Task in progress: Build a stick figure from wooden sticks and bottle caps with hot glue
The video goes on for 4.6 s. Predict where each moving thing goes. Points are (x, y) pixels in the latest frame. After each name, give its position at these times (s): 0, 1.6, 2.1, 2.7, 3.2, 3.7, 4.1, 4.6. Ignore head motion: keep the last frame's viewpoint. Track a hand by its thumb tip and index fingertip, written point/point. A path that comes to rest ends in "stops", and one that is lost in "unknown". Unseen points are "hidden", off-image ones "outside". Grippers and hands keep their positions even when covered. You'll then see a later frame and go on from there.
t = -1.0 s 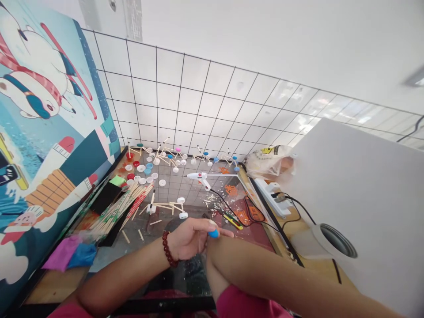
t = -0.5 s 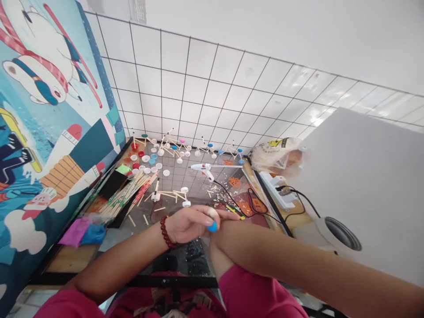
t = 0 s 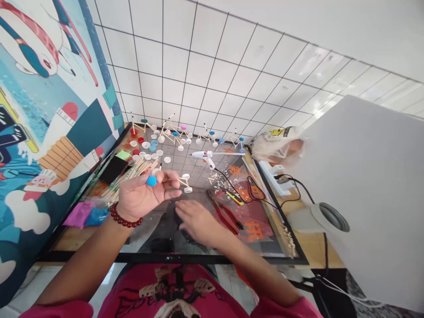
blue bottle cap: (152, 181) (197, 225) (200, 229) (121, 192) (161, 193) (91, 174) (181, 204) (95, 176)
left hand: (149, 178)/(157, 183) (197, 222)/(201, 230) (199, 227)/(203, 234) (118, 189)/(124, 201) (160, 186)/(163, 197) (94, 172)/(106, 176) (179, 200)/(180, 201) (96, 174)/(108, 175)

